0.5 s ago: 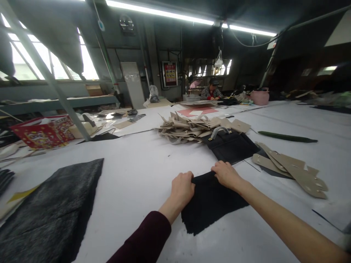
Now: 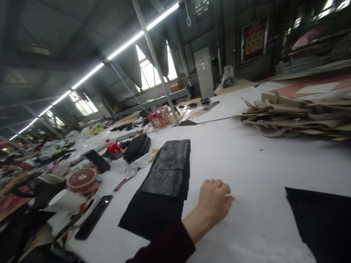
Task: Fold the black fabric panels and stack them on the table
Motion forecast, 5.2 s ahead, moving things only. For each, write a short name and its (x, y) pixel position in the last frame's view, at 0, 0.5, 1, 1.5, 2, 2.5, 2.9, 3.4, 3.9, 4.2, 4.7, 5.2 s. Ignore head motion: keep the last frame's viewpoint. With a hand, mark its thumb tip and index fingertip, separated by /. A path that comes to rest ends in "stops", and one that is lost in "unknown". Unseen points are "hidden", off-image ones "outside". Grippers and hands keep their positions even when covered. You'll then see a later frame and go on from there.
black fabric panel: (152, 213) (149, 218) (151, 215) (169, 242) outside outside outside outside outside outside outside outside
left hand: (235, 200)/(230, 196) (167, 208)/(170, 212) (145, 197)/(147, 198) unknown

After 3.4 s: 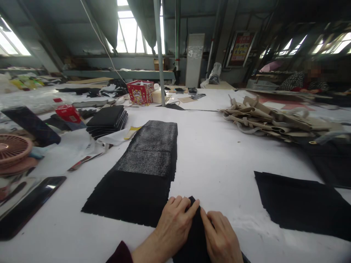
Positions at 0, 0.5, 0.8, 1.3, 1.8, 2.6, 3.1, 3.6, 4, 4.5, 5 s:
black fabric panel: (197, 241) (197, 233) (196, 233) (200, 248) outside outside outside outside outside outside outside
left hand: (190, 213)/(201, 201) (191, 211)/(199, 199) (191, 211)/(198, 198) (193, 213)/(202, 202) (193, 218)/(205, 208) (197, 225)/(209, 212) (203, 233)/(216, 221) (205, 238)/(221, 228) (211, 246)/(230, 240) (221, 257)/(245, 255) (217, 262)/outside
right hand: (208, 224)/(200, 208) (208, 225)/(200, 209) (208, 224)/(199, 209) (208, 221)/(200, 209) (218, 230)/(209, 217) (235, 252)/(221, 233) outside/(231, 247) outside/(240, 261) outside outside outside

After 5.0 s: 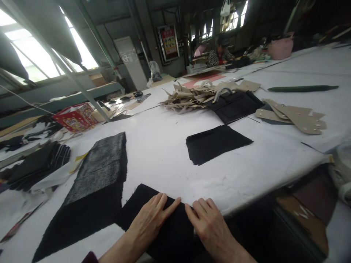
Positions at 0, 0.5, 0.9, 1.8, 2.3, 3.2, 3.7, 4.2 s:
black fabric panel: (163, 225) (165, 224) (165, 224) (161, 223) (157, 213) (213, 143) (209, 143) (194, 143)
left hand: (158, 212)/(181, 198) (157, 214)/(182, 200) (157, 214)/(181, 201) (140, 208)/(157, 192) (152, 198)/(157, 191) (198, 133)/(199, 134) (195, 140)/(197, 131) (104, 197)/(104, 197)
right hand: (193, 215)/(185, 206) (195, 215)/(187, 206) (198, 217)/(188, 207) (192, 221)/(186, 207) (169, 210)/(168, 197) (221, 126)/(216, 128) (209, 132)/(208, 125) (178, 161)/(176, 153)

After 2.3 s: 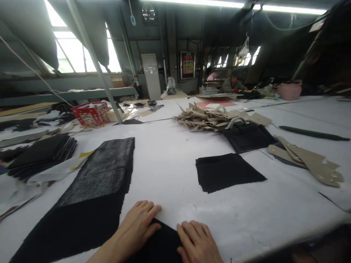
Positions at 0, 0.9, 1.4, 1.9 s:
black fabric panel: (163, 245) (225, 172) (222, 171) (208, 169)
left hand: (156, 222)/(162, 214) (210, 158)/(211, 158) (207, 164)/(210, 155) (103, 207)/(103, 207)
right hand: (177, 244)/(176, 226) (234, 155)/(228, 155) (221, 158)/(220, 150) (188, 184)/(186, 174)

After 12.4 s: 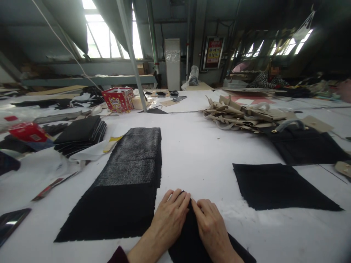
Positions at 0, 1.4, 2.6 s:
black fabric panel: (193, 240) (203, 256) outside
left hand: (187, 208)/(193, 197) (190, 217)/(202, 204) (196, 225)/(220, 224)
right hand: (198, 210)/(191, 202) (219, 229)/(208, 219) (246, 260)/(233, 245)

